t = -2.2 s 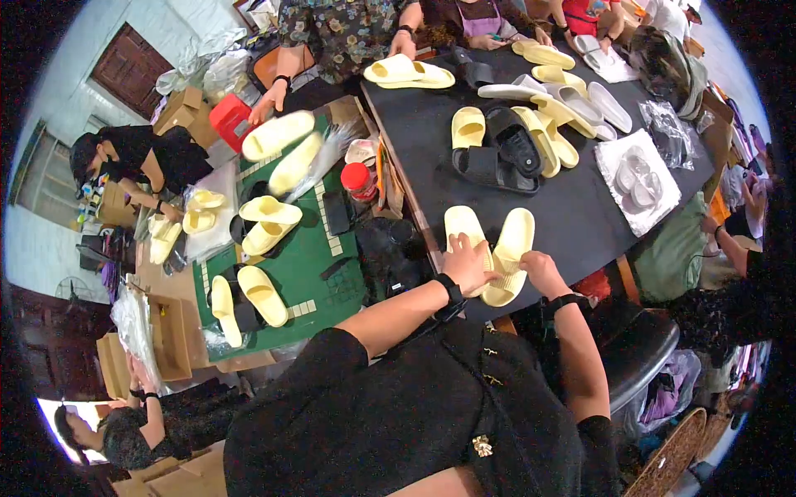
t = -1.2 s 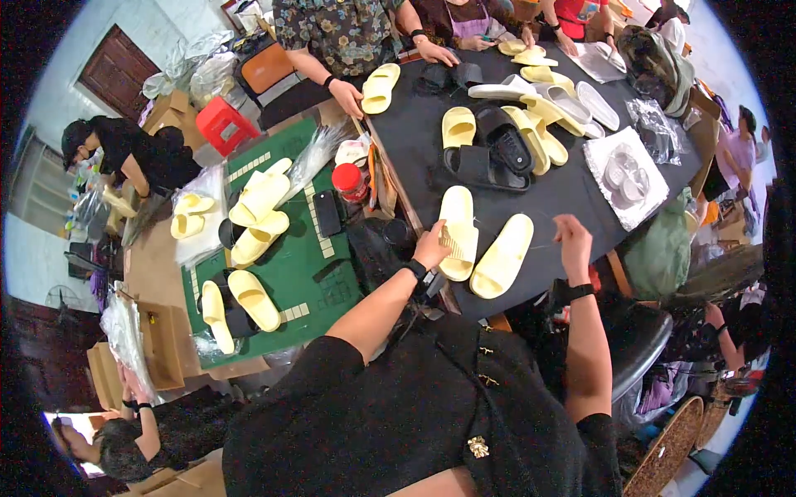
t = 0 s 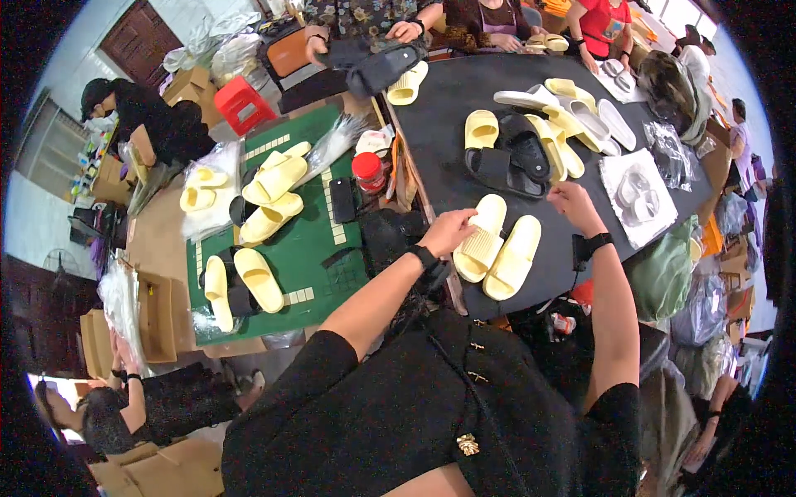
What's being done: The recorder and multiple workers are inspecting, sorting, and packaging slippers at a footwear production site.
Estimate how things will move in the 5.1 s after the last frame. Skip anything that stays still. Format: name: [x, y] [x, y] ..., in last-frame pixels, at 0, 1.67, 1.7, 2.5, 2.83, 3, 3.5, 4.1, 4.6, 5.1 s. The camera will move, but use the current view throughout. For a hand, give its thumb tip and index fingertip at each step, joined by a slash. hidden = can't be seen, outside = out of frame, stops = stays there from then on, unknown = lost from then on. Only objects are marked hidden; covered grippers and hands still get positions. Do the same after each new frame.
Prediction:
left hand: [474, 229]/[476, 217] [480, 217]/[481, 212] [478, 215]/[479, 209] [454, 270]/[460, 267] [460, 271]/[460, 269] [460, 274]/[459, 273] [462, 274]/[463, 270] [454, 263]/[458, 260] [452, 268]/[452, 266] [449, 261]/[458, 256]
right hand: [552, 197]/[555, 200] [536, 211]/[536, 215] [535, 213]/[536, 216] [518, 243]/[519, 243] [514, 247]/[515, 246] stops

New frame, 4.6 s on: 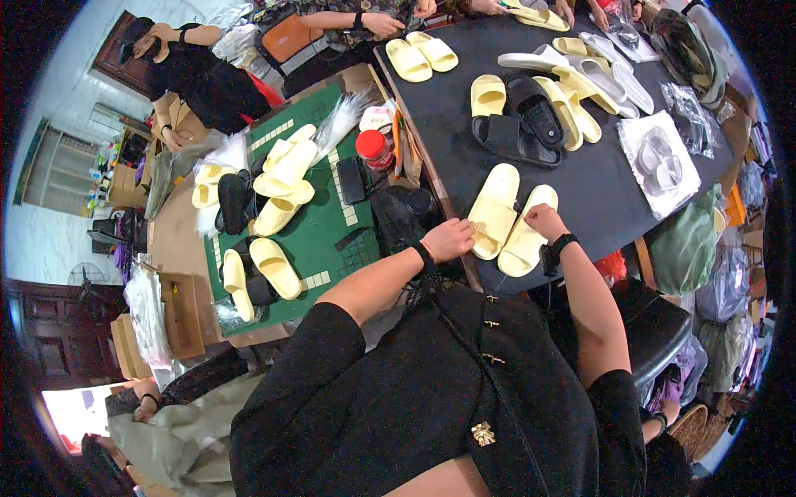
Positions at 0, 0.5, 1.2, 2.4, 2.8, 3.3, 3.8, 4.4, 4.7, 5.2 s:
left hand: [466, 244]/[466, 242] [462, 237]/[471, 232] [462, 241]/[467, 238] [467, 241]/[469, 240] [484, 259]/[487, 253] [495, 280]/[492, 275] [497, 262]/[499, 261] [496, 236]/[496, 235] [490, 226]/[490, 226] [492, 222]/[493, 222]
right hand: [527, 220]/[529, 219] [528, 222]/[530, 222] [529, 219]/[526, 213] [530, 222]/[528, 216] [529, 222]/[526, 216] [528, 221]/[525, 215] [535, 222]/[533, 212] [504, 246]/[504, 246] [513, 240]/[512, 243] [509, 238]/[509, 240]

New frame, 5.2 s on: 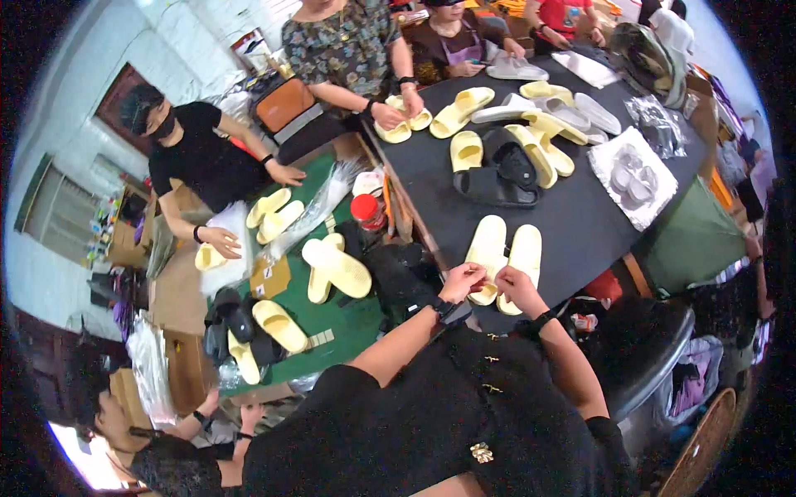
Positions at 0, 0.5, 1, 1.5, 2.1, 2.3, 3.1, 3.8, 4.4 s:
left hand: [482, 270]/[483, 269] [475, 285]/[475, 285] [478, 277]/[477, 276] [479, 279]/[479, 278] stops
right hand: [498, 281]/[499, 283] [489, 294]/[489, 294] [489, 288]/[491, 289] [489, 287]/[492, 288] [488, 288]/[491, 288] [488, 288]/[490, 288] [488, 286]/[491, 287] [491, 289]/[493, 288] [492, 291]/[491, 292]

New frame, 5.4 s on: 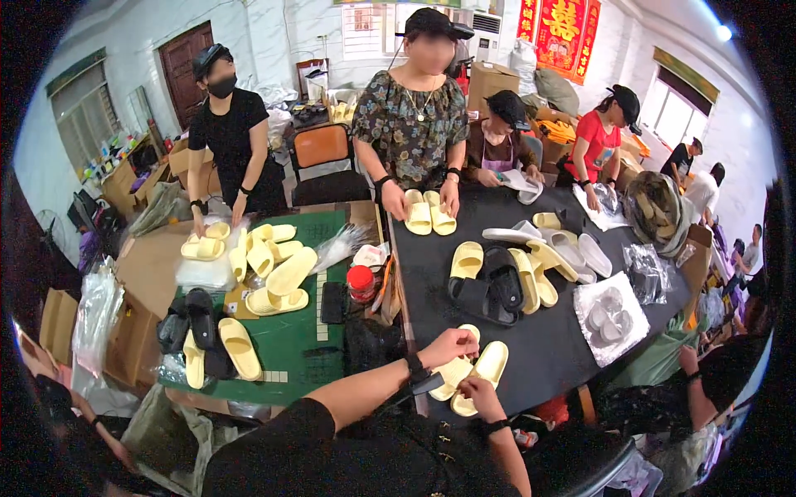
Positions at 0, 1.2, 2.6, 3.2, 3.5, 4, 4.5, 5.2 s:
pale yellow slipper: [455, 364] [345, 259] [225, 323] stops
pale yellow slipper: [483, 376] [340, 307] [223, 361] stops
black slipper: [502, 280] [502, 280] [504, 312] [485, 343] [471, 341] [447, 352] [457, 359] [464, 358]
black slipper: [480, 301] [480, 301] [460, 316] [497, 377] [473, 384] [473, 391] [485, 379] [485, 379]
left hand: [477, 348]/[476, 350] [322, 294]/[323, 282] [321, 412]/[321, 402] [453, 381]/[473, 349] [450, 361]/[458, 343] [422, 374]/[416, 351] [426, 381]/[425, 354] [438, 374]/[443, 367]
right hand: [466, 384]/[462, 387] [517, 387]/[509, 396] [469, 320]/[465, 328] [486, 395]/[489, 398] [477, 394]/[478, 396] [484, 388]/[485, 386] [586, 351]/[579, 349] [512, 374]/[508, 377]

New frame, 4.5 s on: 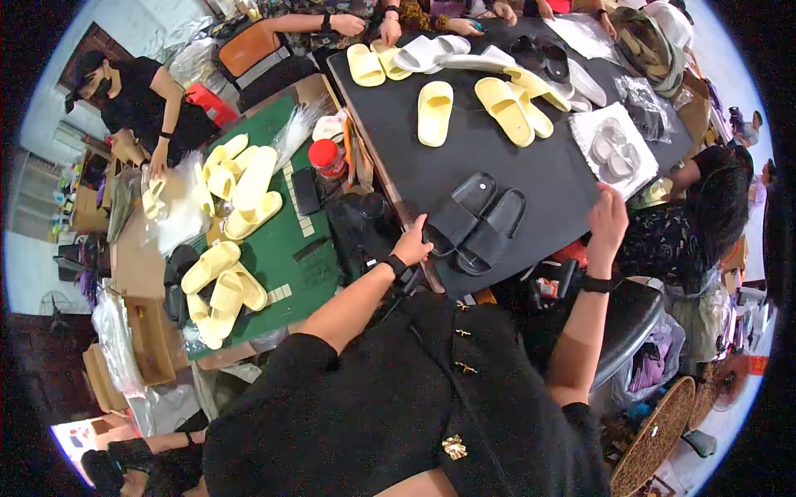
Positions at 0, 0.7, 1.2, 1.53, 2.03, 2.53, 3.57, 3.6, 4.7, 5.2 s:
left hand: [432, 245]/[422, 215] [441, 235]/[445, 226] [463, 272]/[461, 269] [463, 257]/[464, 251] [468, 256]/[465, 251] [461, 249]/[463, 245] [462, 245]/[462, 243] [462, 245]/[462, 243] [463, 249]/[464, 247] [462, 253]/[466, 251]
right hand: [607, 191]/[598, 188] [525, 221]/[520, 225] [486, 263]/[486, 260] [474, 258]/[475, 254] [477, 256]/[478, 253] [479, 251]/[481, 249] [472, 252]/[474, 253] [473, 252]/[476, 252] [474, 254]/[475, 252] [469, 258]/[472, 254]

